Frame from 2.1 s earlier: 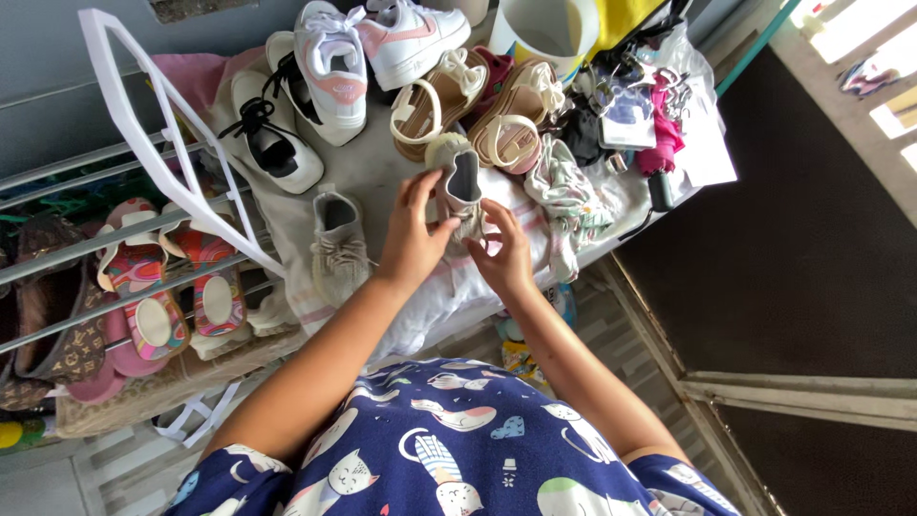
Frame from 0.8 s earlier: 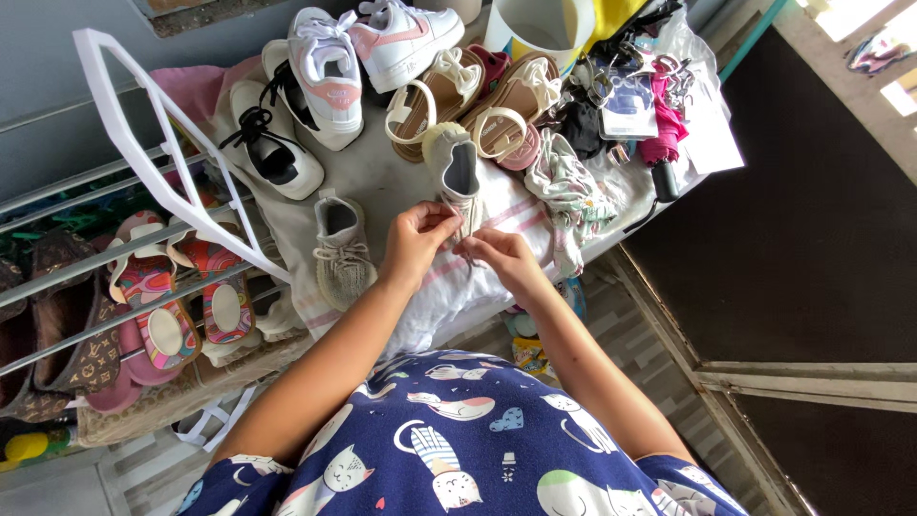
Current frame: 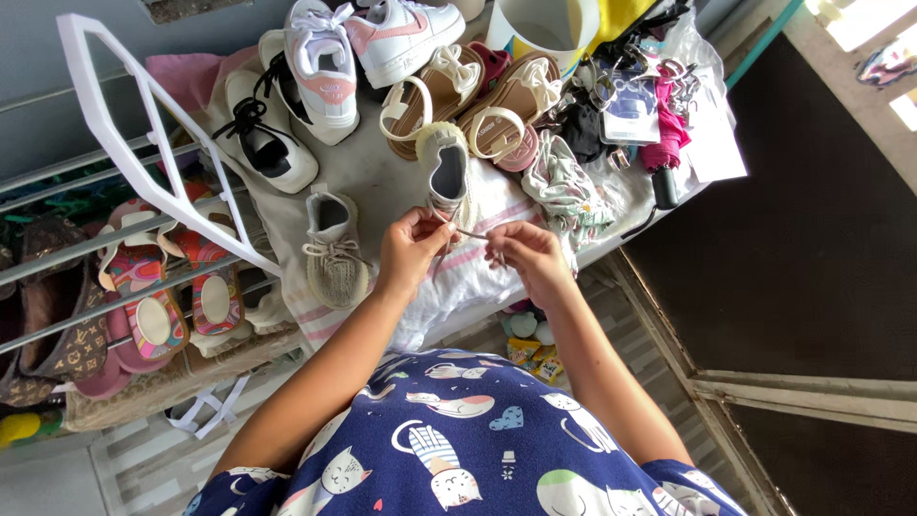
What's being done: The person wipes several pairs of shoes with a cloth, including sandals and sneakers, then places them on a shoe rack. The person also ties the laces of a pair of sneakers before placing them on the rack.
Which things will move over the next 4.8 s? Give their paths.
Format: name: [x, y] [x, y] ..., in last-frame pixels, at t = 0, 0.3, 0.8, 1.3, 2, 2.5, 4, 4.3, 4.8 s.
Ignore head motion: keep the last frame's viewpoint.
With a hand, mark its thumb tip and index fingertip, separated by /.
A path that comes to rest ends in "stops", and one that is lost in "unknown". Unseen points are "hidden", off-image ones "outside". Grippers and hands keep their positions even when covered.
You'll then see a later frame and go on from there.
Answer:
left hand: [449, 225]/[448, 224] [452, 230]/[453, 228] [455, 237]/[453, 234] [448, 225]/[451, 218] [434, 222]/[431, 209] [419, 212]/[412, 207] [456, 205]/[458, 195] stops
right hand: [497, 238]/[491, 235] [482, 224]/[474, 217] [464, 216]/[473, 210] [463, 216]/[461, 219] [486, 206]/[487, 215] [515, 193]/[517, 203] [467, 211]/[463, 197] [471, 209]/[477, 196] [463, 209]/[461, 197]

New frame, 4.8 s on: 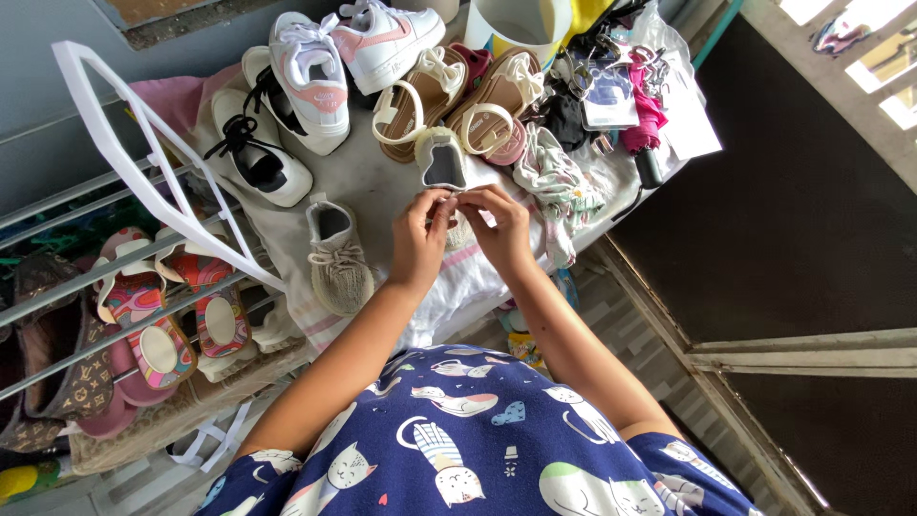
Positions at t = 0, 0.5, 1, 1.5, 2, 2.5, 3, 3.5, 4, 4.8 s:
left hand: [454, 201]/[454, 196] [460, 218]/[463, 201] [446, 217]/[447, 205] [445, 214]/[447, 207] [442, 225]/[450, 210] [442, 212]/[443, 202] [449, 212]/[450, 201] [451, 208]/[451, 199] [446, 208]/[448, 200] [443, 220]/[444, 210]
right hand: [464, 209]/[460, 197] [471, 208]/[471, 203] [463, 201]/[466, 203] [451, 229]/[457, 220] [452, 216]/[458, 208] [455, 216]/[462, 189] [462, 203]/[459, 201] [461, 208]/[469, 204] [457, 218]/[458, 208] [450, 220]/[454, 200]

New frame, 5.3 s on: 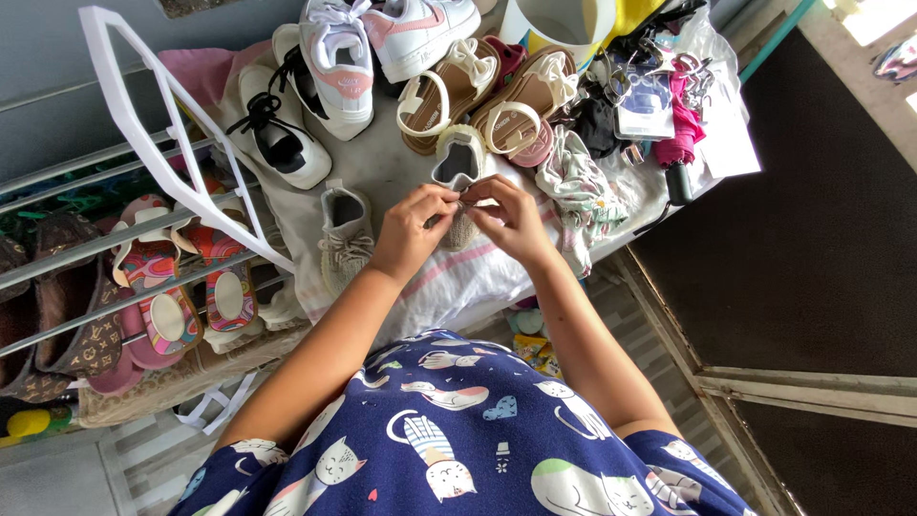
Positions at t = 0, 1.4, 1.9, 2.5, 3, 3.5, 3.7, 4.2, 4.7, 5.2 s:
beige knit sneaker: [458, 178] [447, 188] [387, 238] [365, 255] [379, 260] [370, 221] [349, 236] [345, 235] [321, 275] [300, 343]
beige knit sneaker: [347, 238] [341, 243] [329, 243] [308, 248] [312, 245] [394, 175] [394, 194] [384, 205] [427, 216] [353, 310]
left hand: [455, 212]/[447, 209] [353, 239]/[338, 212] [342, 249]/[338, 230] [316, 267]/[303, 225] [308, 284]/[295, 237] [362, 284]/[336, 248] [350, 268]/[331, 234] [400, 298]/[360, 269] [374, 320]/[343, 316] [359, 389]/[319, 386]
right hand: [472, 213]/[469, 199] [445, 193]/[441, 177] [390, 247]/[388, 236] [363, 218]/[334, 209] [369, 222]/[353, 212] [419, 235]/[427, 230] [397, 257]/[407, 246] [421, 274]/[415, 228] [458, 272]/[454, 254] [411, 351]/[399, 332]

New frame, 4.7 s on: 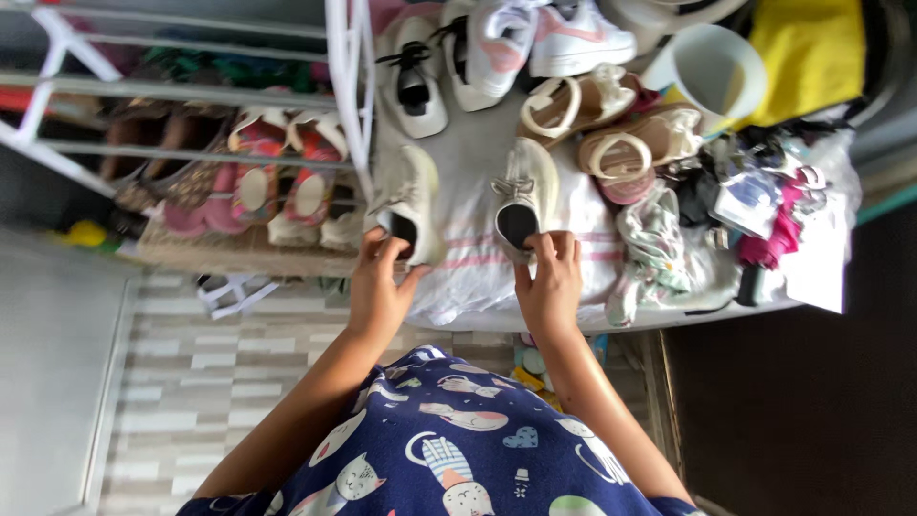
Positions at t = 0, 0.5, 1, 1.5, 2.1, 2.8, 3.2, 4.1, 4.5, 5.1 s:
beige knit sneaker: [404, 205] [361, 256] [263, 276] [102, 238] [21, 163] outside outside outside outside outside
beige knit sneaker: [526, 198] [423, 251] [338, 283] [163, 253] [79, 164] [30, 107] outside outside outside outside
left hand: [428, 267]/[405, 249] [392, 317]/[364, 297] [295, 342]/[264, 320] [158, 315]/[116, 298] [106, 242]/[55, 220] [38, 186]/outside outside outside outside outside
right hand: [521, 262]/[528, 244] [452, 308]/[452, 286] [381, 319]/[402, 301] [242, 309]/[265, 286] [190, 232]/[200, 204] [144, 180]/[153, 147] [93, 168]/[91, 130] [56, 176]/[61, 100] [69, 174]/[72, 99] [45, 150]/[62, 91]

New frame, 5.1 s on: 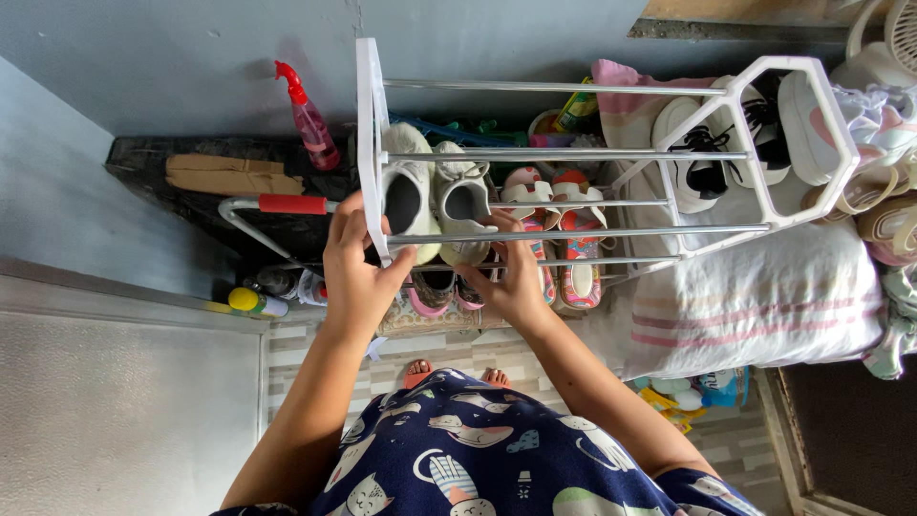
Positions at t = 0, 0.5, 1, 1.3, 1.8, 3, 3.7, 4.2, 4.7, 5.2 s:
beige knit sneaker: [408, 193] [412, 202] [444, 205] [444, 205] [444, 205] hidden hidden hidden hidden hidden
beige knit sneaker: [463, 205] [464, 201] [506, 199] [506, 199] [506, 199] hidden hidden hidden hidden hidden
white sneaker with pink swoosh: [881, 122] [881, 122] [881, 122] [881, 122] [881, 122] [881, 122] [881, 122] [872, 134] outside [868, 274]
left hand: [411, 245]/[387, 214] [430, 251]/[400, 212] [456, 299]/[422, 288] [529, 306]/[541, 300] [691, 335]/[720, 321] [874, 321]/outside outside outside outside [855, 314]/[910, 311]
right hand: [457, 270]/[481, 218] [461, 266]/[485, 215] [486, 272]/[530, 210] [542, 305]/[578, 247] [692, 364]/[737, 324] [896, 349]/outside outside [914, 287]/outside outside [860, 411]/[853, 407]

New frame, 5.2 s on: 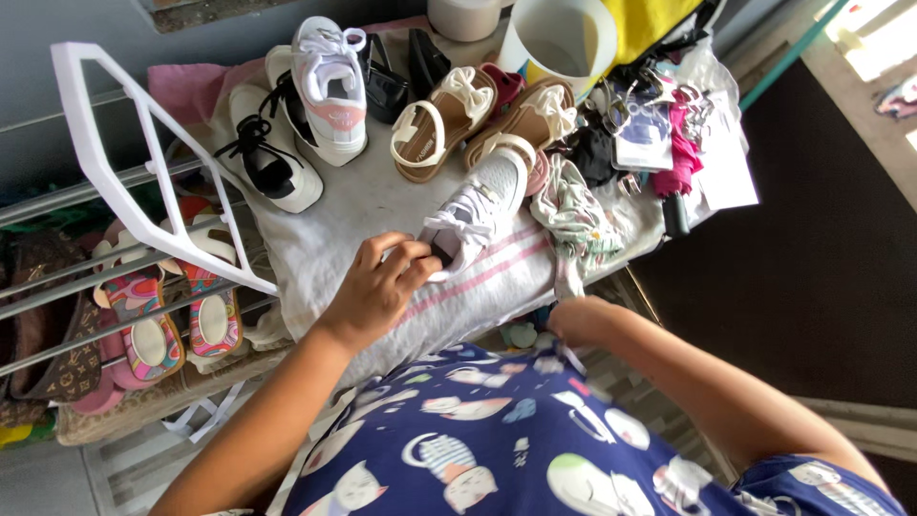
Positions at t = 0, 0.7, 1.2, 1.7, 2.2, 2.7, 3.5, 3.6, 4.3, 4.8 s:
white sneaker with pink swoosh: [473, 215] [457, 266] [446, 249] [453, 266] [446, 247] [454, 241] [451, 254] [459, 262] [465, 260] [465, 269]
pale green patterned cloth: [576, 215] [568, 203] [507, 220] [505, 211] [506, 211] [512, 215] [542, 215] [520, 225] [640, 209] [570, 202]
left hand: [406, 283]/[434, 265] [408, 295]/[411, 269] [428, 278]/[418, 259] [443, 289]/[428, 274] [434, 271]/[417, 257] [443, 272]/[422, 252] [416, 285]/[430, 282] [423, 287]/[435, 282] [409, 286]/[410, 276] [409, 290]/[413, 284]
right hand: [564, 343]/[563, 339] [554, 239]/[590, 198] [535, 256]/[550, 224] [516, 266]/[516, 219] [506, 261]/[517, 221] [504, 267]/[527, 217] [537, 247]/[543, 206] [531, 259]/[532, 209] [634, 210]/[670, 190] [569, 227]/[583, 210]

